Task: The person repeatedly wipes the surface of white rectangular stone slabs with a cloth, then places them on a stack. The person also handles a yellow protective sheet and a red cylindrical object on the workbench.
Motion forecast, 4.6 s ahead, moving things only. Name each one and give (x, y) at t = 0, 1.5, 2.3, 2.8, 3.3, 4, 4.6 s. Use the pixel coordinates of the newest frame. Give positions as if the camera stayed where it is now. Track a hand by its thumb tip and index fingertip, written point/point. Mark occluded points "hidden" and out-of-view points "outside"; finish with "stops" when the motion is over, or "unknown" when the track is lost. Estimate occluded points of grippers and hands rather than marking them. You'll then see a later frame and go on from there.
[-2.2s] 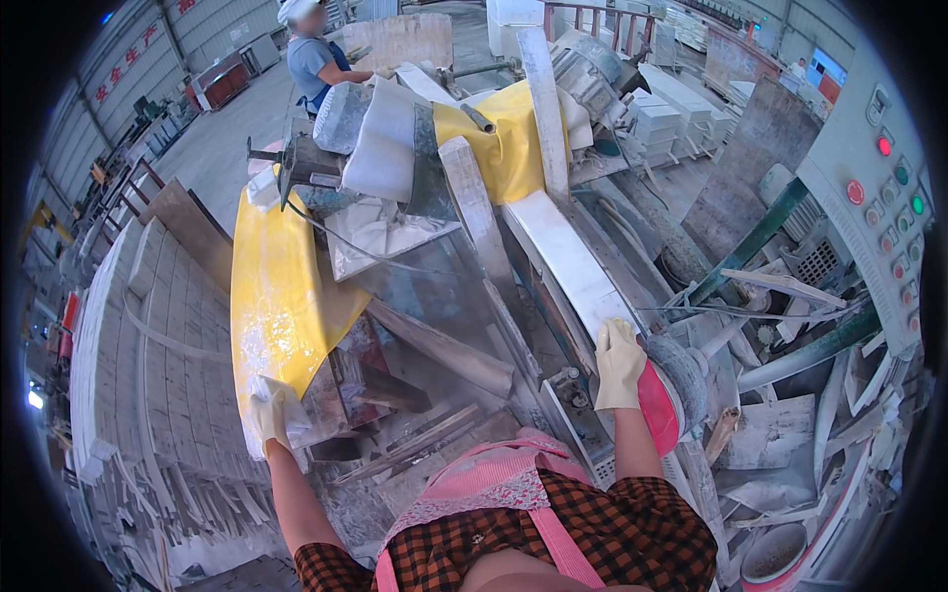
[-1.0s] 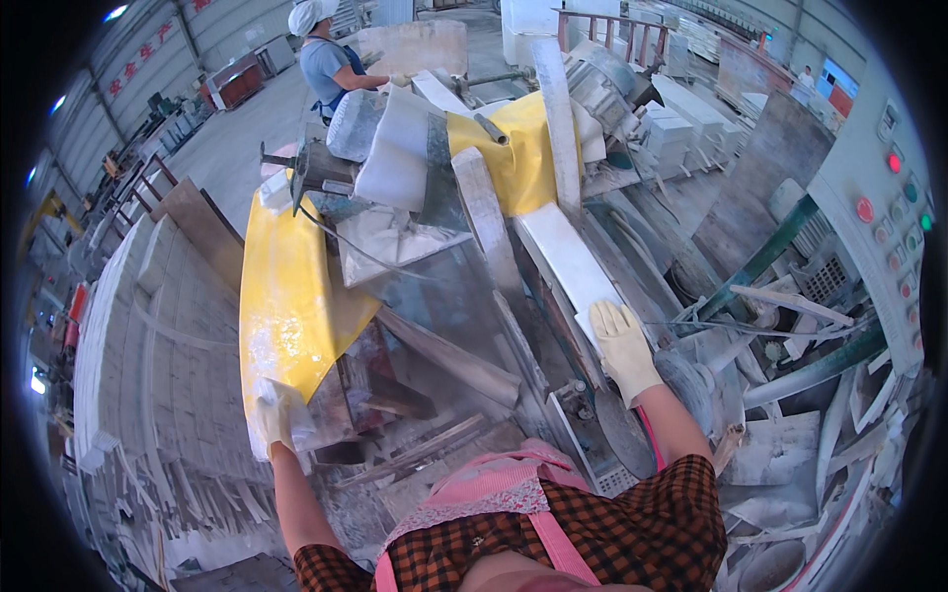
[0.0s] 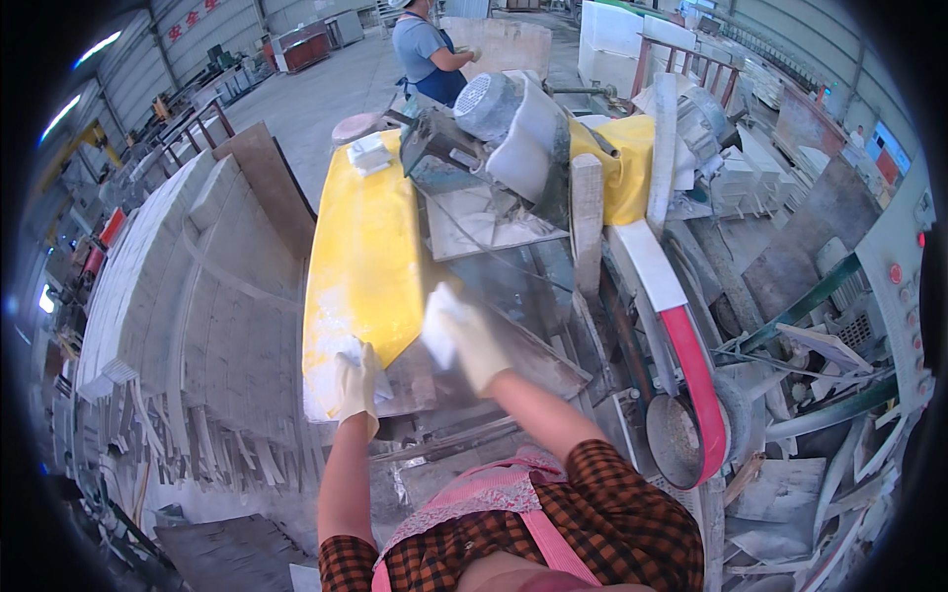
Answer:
stack of small white stone tiles: (364, 373) (370, 364) (366, 367) (363, 365) (368, 363) (371, 358) (380, 359)
white rectangular stone tile: hidden (653, 285) (671, 340) (673, 330) (668, 325) (410, 333) hidden
left hand: (369, 346)/(347, 353) (378, 350)/(338, 353) (367, 350)/(337, 346) (368, 351)/(334, 346) (378, 349)/(343, 350) (391, 345)/(356, 349) (399, 349)/(342, 348)
right hand: (447, 317)/(443, 309) (624, 279)/(636, 256) (683, 393)/(679, 351) (681, 365)/(684, 333) (669, 333)/(669, 301) (393, 340)/(399, 320) (397, 384)/(393, 341)

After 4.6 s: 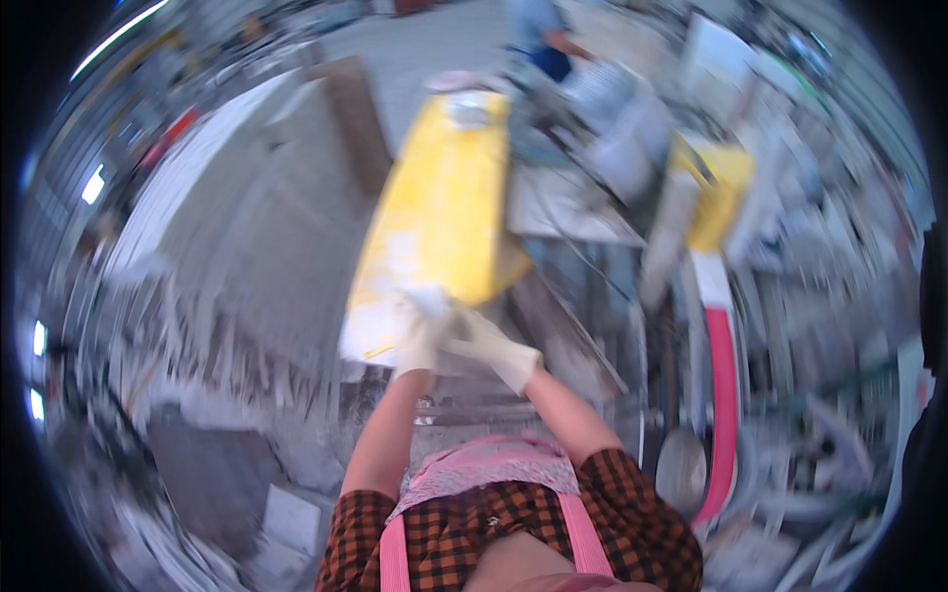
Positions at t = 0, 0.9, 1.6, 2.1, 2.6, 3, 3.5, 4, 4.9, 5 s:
stack of small white stone tiles: (431, 314) (409, 322) (413, 319) (416, 316) (414, 317) (413, 318) (409, 324) (412, 319) stops
white rectangular stone tile: (711, 281) (710, 290) (717, 326) (725, 363) (713, 365) (707, 371) hidden hidden hidden hidden
white rectangular stone tile: hidden hidden (711, 288) (711, 288) (711, 288) (711, 288) (703, 294) (715, 302) stops
left hand: (454, 309)/(396, 293) (409, 317)/(363, 292) (417, 310)/(369, 288) (420, 302)/(369, 280) (419, 300)/(371, 282) (416, 304)/(368, 285) (411, 312)/(365, 290) (414, 307)/(370, 283) stops
right hand: (442, 343)/(448, 299) (674, 266)/(692, 254) (682, 313)/(698, 292) (689, 347)/(710, 325) (696, 353)/(710, 338) (700, 326)/(717, 312) (688, 286)/(703, 280) (691, 320)/(696, 296) (718, 342)/(724, 319) (711, 330)/(714, 304)

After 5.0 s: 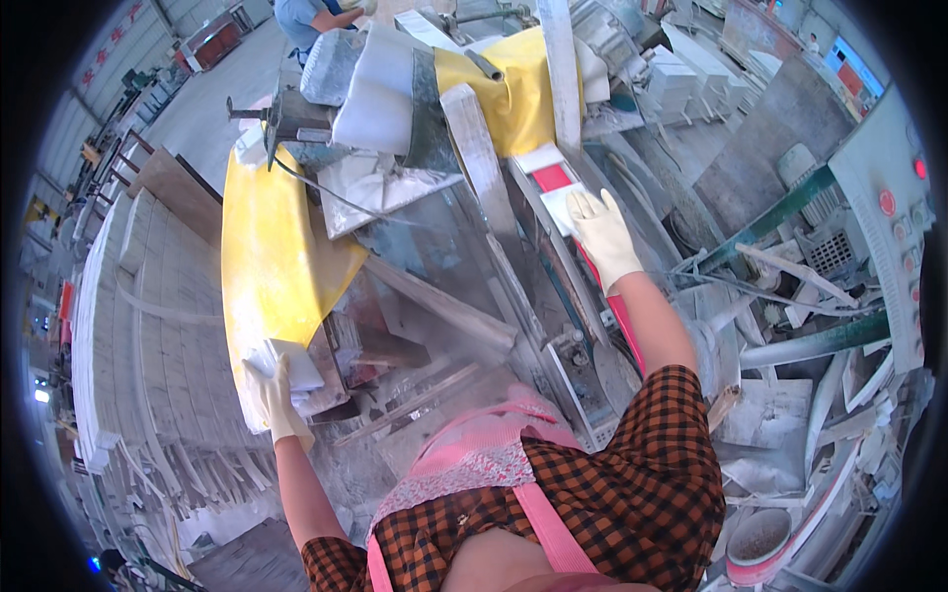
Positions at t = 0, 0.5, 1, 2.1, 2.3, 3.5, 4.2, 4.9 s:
stack of small white stone tiles: (290, 367) (286, 376) (290, 370) (278, 352) (284, 350) (280, 354) (269, 360) (277, 364)
white rectangular stone tile: (567, 207) (559, 206) (552, 192) (297, 323) (291, 337) hidden hidden hidden
left hand: (282, 357)/(239, 359) (274, 361)/(242, 362) (280, 359)/(246, 359) (282, 342)/(273, 333) (287, 339)/(278, 332) (319, 374)/(285, 332) (289, 374)/(260, 326) (284, 385)/(250, 332)
right hand: (580, 228)/(571, 200) (558, 215)/(550, 190) (550, 200)/(557, 194) (287, 341)/(298, 326) (288, 351)/(292, 317) (298, 403)/(301, 348) (268, 431)/(277, 396) (274, 345)/(287, 314)

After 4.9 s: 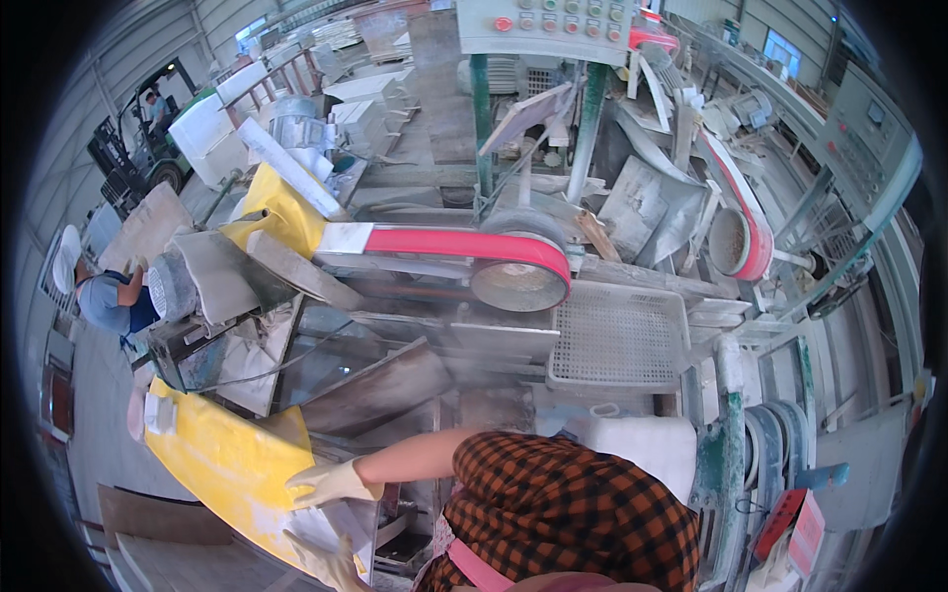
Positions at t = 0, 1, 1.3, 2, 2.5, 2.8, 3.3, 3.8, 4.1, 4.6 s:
stack of small white stone tiles: (321, 528) (330, 534) (330, 539) (329, 533) (328, 528) (327, 526) (325, 522) (327, 520) (332, 513) (340, 513)
left hand: (345, 542)/(283, 530) (335, 553)/(328, 568) (336, 556)/(322, 563) unknown
right hand: (302, 507)/(290, 486) (312, 520)/(301, 520) (315, 522)/(307, 522) unknown

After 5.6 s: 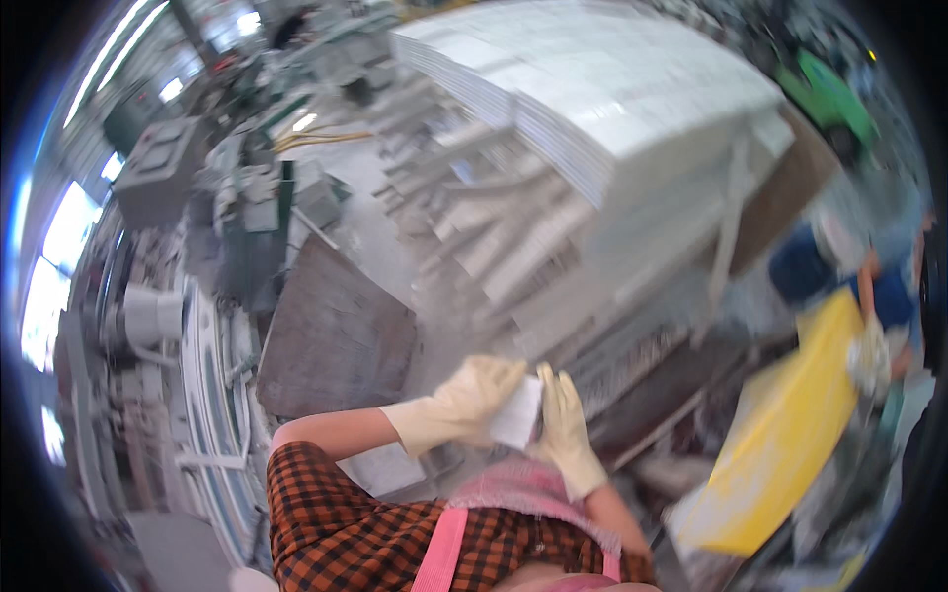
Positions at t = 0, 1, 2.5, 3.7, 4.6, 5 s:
stack of small white stone tiles: (514, 410) (798, 267) (769, 142) (758, 153) (758, 153) (749, 156)
long white flexible strip: (732, 215) (732, 215) (732, 215) (700, 328) hidden hidden
left hand: (492, 428)/(517, 360) (734, 269)/(788, 246) (737, 167)/(748, 151) (694, 164)/(692, 167) (633, 185)/(623, 182) (629, 193)/(633, 183)
right hand: (518, 425)/(546, 368) (731, 286)/(789, 266) (732, 183)/(750, 186) (672, 239)/(684, 218) (630, 227)/(624, 209) (744, 168)/(767, 146)

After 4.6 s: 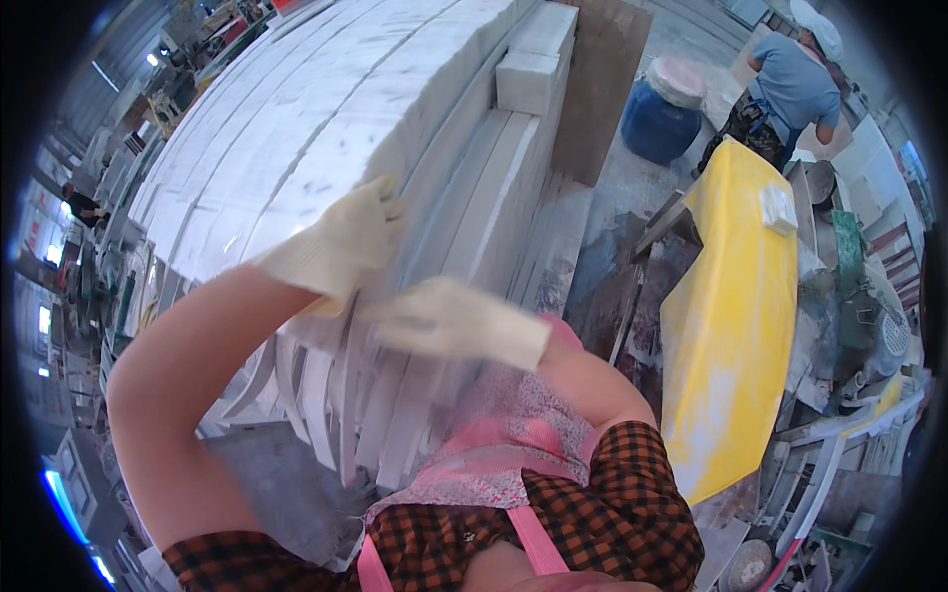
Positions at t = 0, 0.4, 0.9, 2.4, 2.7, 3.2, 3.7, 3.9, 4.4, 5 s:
left hand: (382, 246)/(370, 251) (373, 276)/(375, 252) stops
right hand: (389, 331)/(377, 301) (527, 94)/(544, 51) (509, 88)/(523, 51) (556, 64)/(555, 61) (503, 75)/(513, 50) (512, 83)/(504, 62) (517, 90)/(548, 90) (515, 87)/(550, 88) (525, 82)/(561, 56) (510, 82)/(513, 60)

